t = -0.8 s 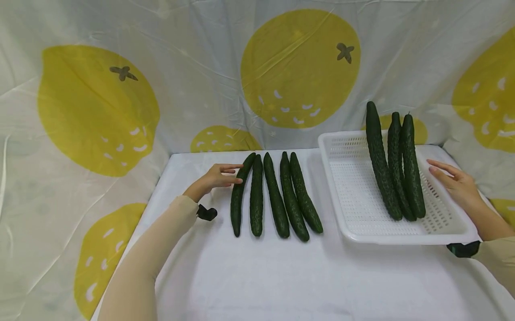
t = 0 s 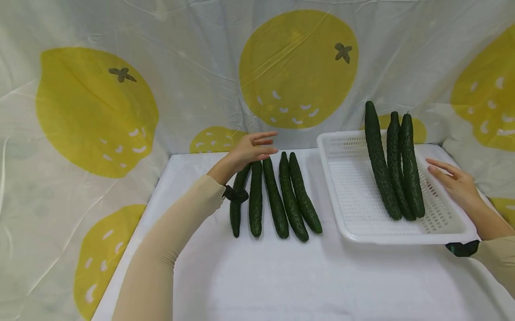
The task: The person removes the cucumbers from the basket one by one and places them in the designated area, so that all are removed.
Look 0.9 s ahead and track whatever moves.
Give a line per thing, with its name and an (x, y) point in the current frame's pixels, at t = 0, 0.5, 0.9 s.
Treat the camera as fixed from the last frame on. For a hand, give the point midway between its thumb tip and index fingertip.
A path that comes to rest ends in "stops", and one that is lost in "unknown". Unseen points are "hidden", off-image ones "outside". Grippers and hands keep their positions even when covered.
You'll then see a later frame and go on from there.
left hand: (272, 141) (320, 136) unknown

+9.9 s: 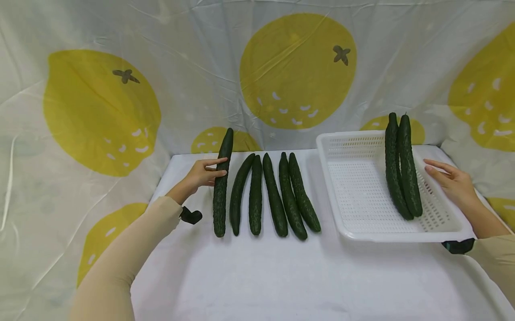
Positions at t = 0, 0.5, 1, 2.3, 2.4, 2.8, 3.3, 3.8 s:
left hand: (220, 165) (216, 172) (216, 174) (221, 165) (224, 159) (257, 132) (303, 122) unknown

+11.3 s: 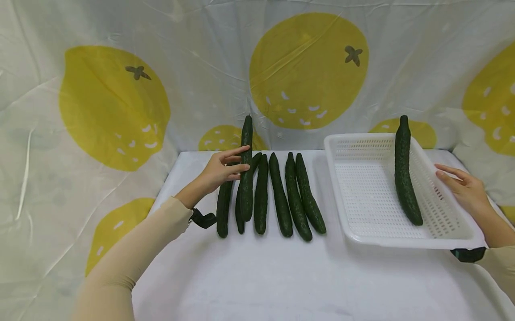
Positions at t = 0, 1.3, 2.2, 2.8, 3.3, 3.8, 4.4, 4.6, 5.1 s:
straight dark green cucumber: (246, 169) (211, 180) (207, 188) stops
left hand: (243, 156) (206, 169) (203, 178) (207, 179) (209, 180) (210, 181) (207, 182) (207, 179) (213, 160)

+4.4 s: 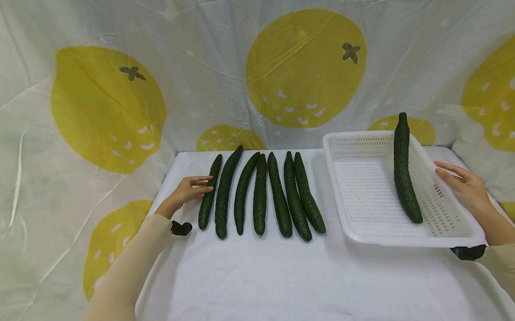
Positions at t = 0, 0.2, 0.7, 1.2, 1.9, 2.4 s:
left hand: (205, 183) (205, 181) (210, 161) (239, 145) (289, 130) unknown

